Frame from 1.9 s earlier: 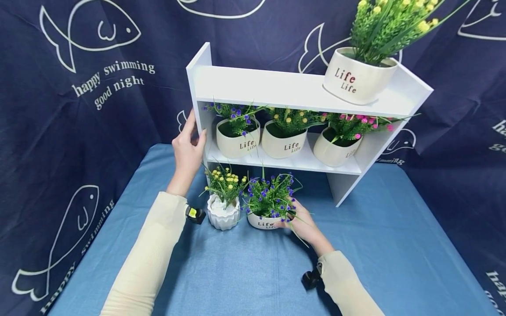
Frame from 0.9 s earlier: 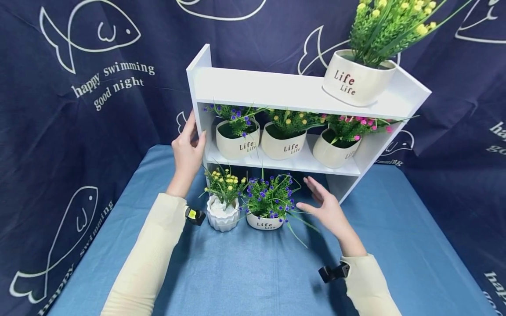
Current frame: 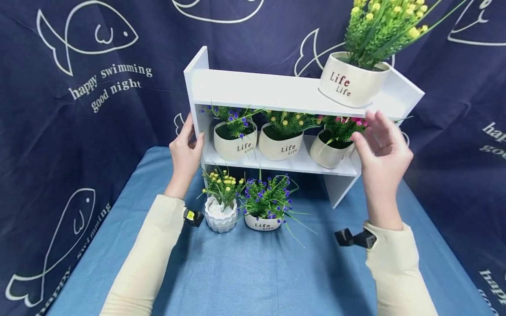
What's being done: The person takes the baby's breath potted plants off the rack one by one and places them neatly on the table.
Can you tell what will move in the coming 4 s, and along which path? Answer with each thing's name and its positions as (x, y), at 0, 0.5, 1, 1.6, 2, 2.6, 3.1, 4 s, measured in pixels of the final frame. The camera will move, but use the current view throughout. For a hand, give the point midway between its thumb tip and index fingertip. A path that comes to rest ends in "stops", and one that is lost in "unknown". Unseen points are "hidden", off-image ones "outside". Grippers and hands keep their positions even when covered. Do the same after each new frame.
yellow baby's breath in cream Life pot: (358, 67) (358, 67) (358, 67) (358, 66) (359, 68) (367, 73) (378, 85) (380, 120)
right hand: (370, 121) (380, 95) (380, 81) (372, 70) (369, 75) (374, 82) (385, 97) (384, 138)

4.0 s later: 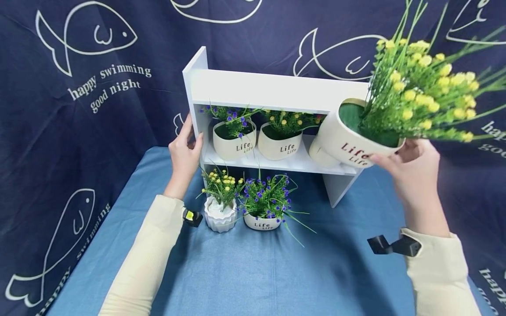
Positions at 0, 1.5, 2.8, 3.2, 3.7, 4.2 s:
yellow baby's breath in cream Life pot: (378, 119) (336, 182) (322, 201) (318, 206) stops
right hand: (382, 137) (350, 193) (335, 211) (331, 217) (329, 219) (353, 205)

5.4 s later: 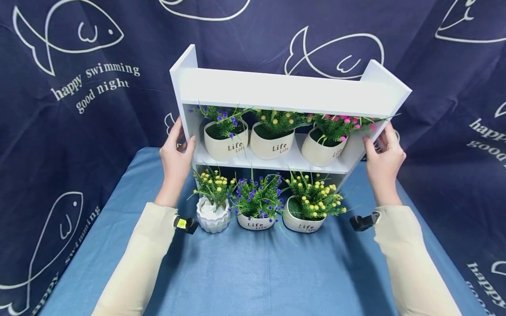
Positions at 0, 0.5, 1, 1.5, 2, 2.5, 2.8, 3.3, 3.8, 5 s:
purple baby's breath in cream Life pot: (226, 134) (226, 134) (226, 134) (225, 134) (225, 134) (225, 133) (226, 133) (225, 134) (225, 137) (222, 151)
left hand: (191, 124) (200, 138) (212, 136) (218, 131) unknown

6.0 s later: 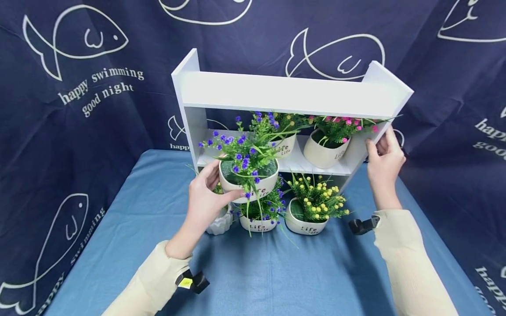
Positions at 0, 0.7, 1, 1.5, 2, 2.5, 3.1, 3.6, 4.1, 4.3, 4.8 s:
purple baby's breath in cream Life pot: (249, 169) (278, 194) (289, 205) (306, 228) (313, 242) (315, 245) (318, 248) (321, 250) (315, 248) stops
left hand: (239, 174) (269, 199) (276, 209) (292, 230) (302, 247) (307, 250) (310, 249) (313, 250) (310, 250) stops

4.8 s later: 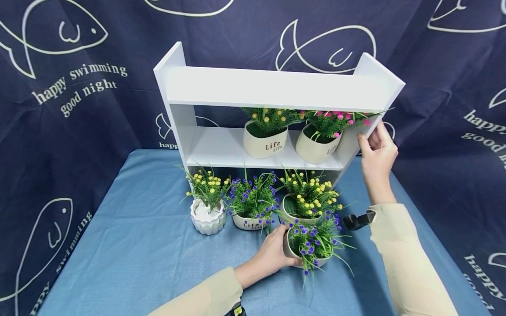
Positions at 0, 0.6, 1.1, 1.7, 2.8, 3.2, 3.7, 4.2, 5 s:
left hand: (302, 246) (303, 246) (300, 244) (295, 237) (268, 158) (259, 142) (258, 131) (262, 132) (264, 131)

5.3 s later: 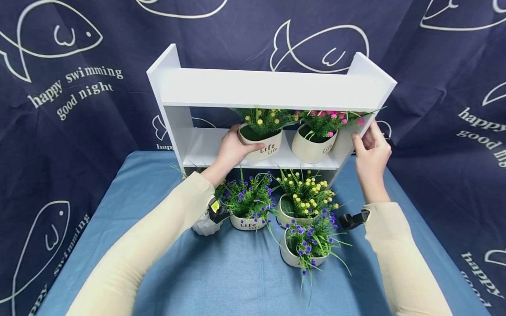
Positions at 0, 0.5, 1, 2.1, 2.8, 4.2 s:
yellow baby's breath in cream Life pot: (260, 134) (255, 140) (253, 147) (249, 168) (249, 187) (246, 233)
left hand: (258, 134) (253, 140) (248, 150) (243, 172) (240, 191) (237, 241)

